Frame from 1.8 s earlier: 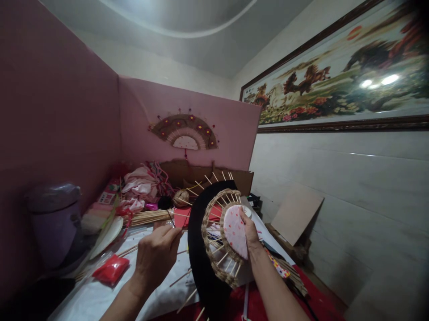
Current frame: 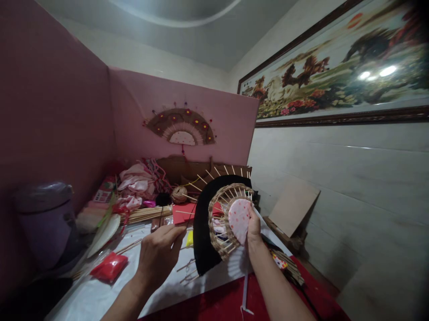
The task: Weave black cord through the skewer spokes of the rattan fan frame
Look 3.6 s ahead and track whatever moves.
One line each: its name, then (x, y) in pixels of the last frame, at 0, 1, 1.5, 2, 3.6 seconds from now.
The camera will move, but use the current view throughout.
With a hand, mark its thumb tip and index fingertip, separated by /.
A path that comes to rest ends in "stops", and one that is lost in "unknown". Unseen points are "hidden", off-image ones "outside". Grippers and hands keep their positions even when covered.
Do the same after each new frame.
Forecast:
rattan fan frame with skewer spokes: hidden (229, 212) (228, 210) (228, 208) (236, 203)
black cord: (188, 223) (191, 228) (191, 230) (192, 239) (189, 230)
left hand: (183, 233)/(185, 232) (187, 227)/(195, 233) (189, 236)/(191, 237) (190, 239)/(192, 241) (190, 232)/(192, 231)

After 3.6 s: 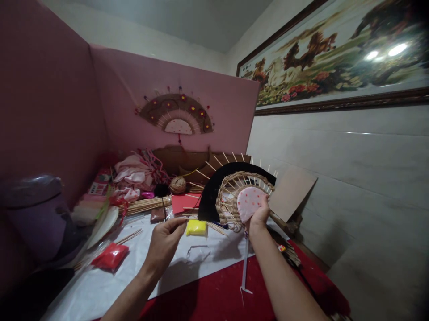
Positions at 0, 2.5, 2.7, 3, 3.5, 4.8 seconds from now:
rattan fan frame with skewer spokes: (235, 192) (227, 196) (227, 196) (230, 195) (227, 195) hidden
left hand: (189, 222)/(190, 220) (182, 217)/(180, 225) (180, 215)/(178, 226) (183, 220)/(182, 223) (189, 225)/(193, 226) (179, 216)/(177, 217)
right hand: (267, 194)/(253, 189) (253, 194)/(245, 191) (255, 194)/(247, 192) stops

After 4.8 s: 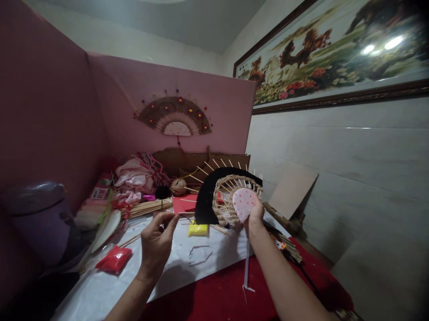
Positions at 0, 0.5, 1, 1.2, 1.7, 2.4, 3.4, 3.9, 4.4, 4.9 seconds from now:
rattan fan frame with skewer spokes: hidden (223, 198) (227, 193) (228, 193) (227, 192) (222, 184) (219, 190) (213, 192) stops
black cord: (182, 217) (168, 220) (168, 223) (168, 226) (168, 225) (166, 221) (165, 217) (170, 247) stops
left hand: (179, 217)/(178, 218) (195, 228)/(190, 230) (193, 226)/(192, 221) (193, 227)/(190, 218) (191, 220)/(192, 232) (186, 219)/(187, 227) (184, 228)/(188, 218) (182, 220)/(180, 222) (182, 222)/(179, 225) (186, 224)/(185, 226)

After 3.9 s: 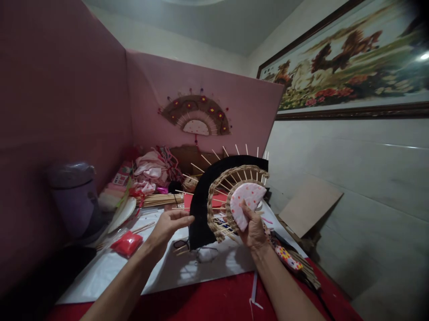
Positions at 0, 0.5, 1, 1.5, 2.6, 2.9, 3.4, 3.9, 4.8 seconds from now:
left hand: (195, 216)/(192, 218) (195, 218)/(191, 221) (198, 222)/(196, 223) (200, 225)/(202, 221) (198, 223)/(190, 229) (198, 224)/(190, 228) (199, 223)/(191, 229) (190, 210)/(194, 217) (196, 220)/(189, 226)

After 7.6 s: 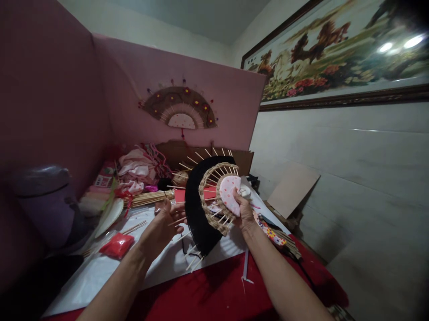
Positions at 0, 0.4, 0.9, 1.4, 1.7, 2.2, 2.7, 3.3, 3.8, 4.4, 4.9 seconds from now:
rattan fan frame with skewer spokes: (212, 194) (217, 190) (221, 187) (225, 185) (224, 182) (222, 182) (222, 182) (221, 181) (224, 181) stops
black cord: (182, 241) (183, 234) (178, 214) (174, 210) (173, 209) (172, 210) (172, 211) (180, 225) (183, 226) (168, 205) (177, 209)
left hand: (174, 200)/(189, 206) (187, 220)/(191, 212) (195, 225)/(190, 234) (196, 217)/(196, 215) (189, 210)/(189, 222) (189, 210)/(190, 219) (183, 208)/(184, 220) (183, 210)/(185, 217) (185, 212)/(186, 217) (180, 214)/(182, 216) (179, 207)/(178, 214)
right hand: (233, 189)/(227, 187) (238, 187)/(232, 184) (241, 187)/(234, 183) (243, 188)/(234, 187) (242, 188)/(234, 186) (239, 189)/(234, 189) (238, 189)/(232, 188) (234, 190)/(233, 189) (233, 191)/(235, 189) stops

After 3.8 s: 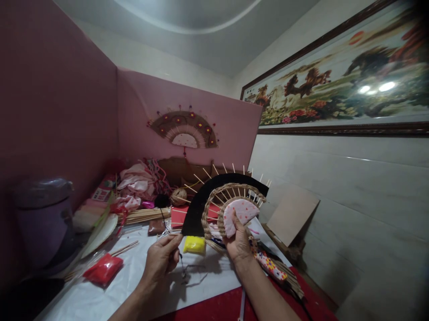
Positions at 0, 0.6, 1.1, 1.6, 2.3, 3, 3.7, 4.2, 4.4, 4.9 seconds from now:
black cord: (178, 250) (165, 224) (173, 229) (171, 227) (170, 227) (167, 234) (167, 232) (166, 231) (167, 233) (171, 245)
left hand: (182, 233)/(182, 240) (176, 235)/(177, 238) (176, 228)/(174, 235) (173, 228)/(172, 231) (174, 228)/(172, 233) (194, 246)/(191, 255) (183, 234)/(183, 231) (184, 234)/(185, 235) (183, 234)/(181, 237) (175, 229)/(174, 234)

